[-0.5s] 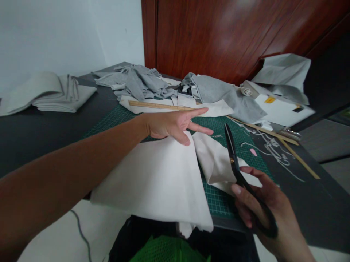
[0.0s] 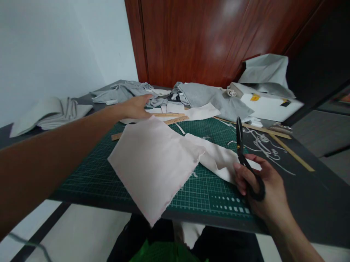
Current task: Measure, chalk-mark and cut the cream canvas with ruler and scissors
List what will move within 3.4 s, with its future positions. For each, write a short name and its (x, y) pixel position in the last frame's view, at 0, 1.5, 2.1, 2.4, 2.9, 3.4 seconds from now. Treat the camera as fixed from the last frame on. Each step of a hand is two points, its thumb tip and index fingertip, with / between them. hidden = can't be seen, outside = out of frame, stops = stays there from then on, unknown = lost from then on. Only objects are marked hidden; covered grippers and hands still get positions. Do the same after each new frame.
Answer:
black tailor's scissors: (243, 159) (248, 149) (271, 152) (272, 154) (272, 154) (277, 154)
large cream canvas panel: (151, 164) (145, 175) (149, 175) (143, 173) (158, 155) (156, 149)
narrow cream canvas piece: (219, 159) (222, 160) (231, 155) stops
left hand: (157, 117)/(159, 95) (188, 153)/(189, 145) (214, 131)/(213, 124) (188, 158)/(190, 150) (187, 137)/(190, 129) (173, 187)/(172, 194)
right hand: (232, 163)/(246, 156) (242, 160)/(259, 147) (255, 159)/(281, 153) (257, 159)/(282, 154) (257, 159)/(282, 153) (260, 158)/(286, 154)

